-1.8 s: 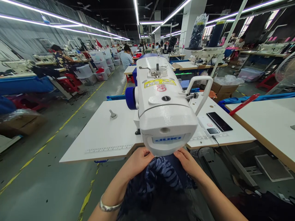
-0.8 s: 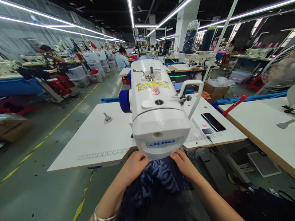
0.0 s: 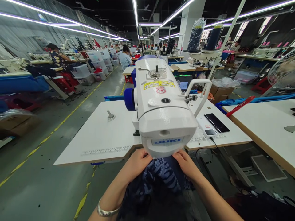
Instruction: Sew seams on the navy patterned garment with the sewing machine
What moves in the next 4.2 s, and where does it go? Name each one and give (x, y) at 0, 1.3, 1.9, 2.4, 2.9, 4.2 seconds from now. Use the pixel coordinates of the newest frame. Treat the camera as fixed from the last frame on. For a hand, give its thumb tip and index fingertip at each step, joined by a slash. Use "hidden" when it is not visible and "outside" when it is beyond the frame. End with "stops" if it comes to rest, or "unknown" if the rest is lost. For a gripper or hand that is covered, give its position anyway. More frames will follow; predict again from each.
navy patterned garment: (159, 185) (159, 184) (160, 184) (160, 185) (154, 188) (154, 206)
right hand: (173, 152)/(172, 158) (173, 152)/(172, 158) (173, 151)/(172, 158) (172, 152)/(171, 157) (170, 153)/(166, 154) (179, 167)/(178, 163)

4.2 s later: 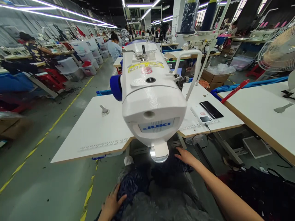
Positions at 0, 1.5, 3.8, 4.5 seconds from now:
navy patterned garment: (154, 189) (156, 171) (154, 169) (158, 171)
left hand: (123, 191)/(120, 184) (152, 145)/(149, 150) (153, 150)/(149, 148) (153, 145)/(153, 144)
right hand: (176, 153)/(175, 150) (170, 127)/(169, 130) unknown

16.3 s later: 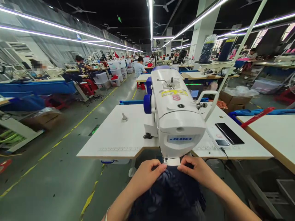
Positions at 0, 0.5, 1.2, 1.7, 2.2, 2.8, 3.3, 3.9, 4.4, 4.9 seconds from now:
navy patterned garment: (170, 194) (173, 191) (172, 187) (173, 185) (172, 188) (174, 189) (173, 190) (172, 188) (172, 187) (171, 186)
left hand: (167, 165)/(159, 176) (169, 160)/(161, 166) (169, 158)/(168, 154) (168, 157)/(167, 153) (169, 157)/(170, 154) (169, 157)/(169, 155) (169, 157)/(167, 157) (170, 157)/(169, 157) (170, 157)/(168, 155) (170, 157)/(169, 151)
right hand: (177, 167)/(183, 172) (177, 161)/(183, 167) (177, 157)/(182, 163) (184, 134)/(184, 133) (189, 132)/(186, 131) (181, 157)/(179, 153) (183, 160)/(177, 159) (186, 157)/(178, 153) (178, 159)/(173, 158) (179, 159)/(174, 160)

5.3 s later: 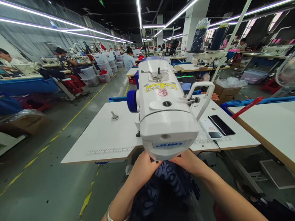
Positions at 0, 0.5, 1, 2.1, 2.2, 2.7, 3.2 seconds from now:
left hand: (162, 156)/(161, 153) (161, 157)/(164, 155) (158, 157)/(164, 156) stops
right hand: (168, 157)/(167, 152) (174, 155)/(172, 154) stops

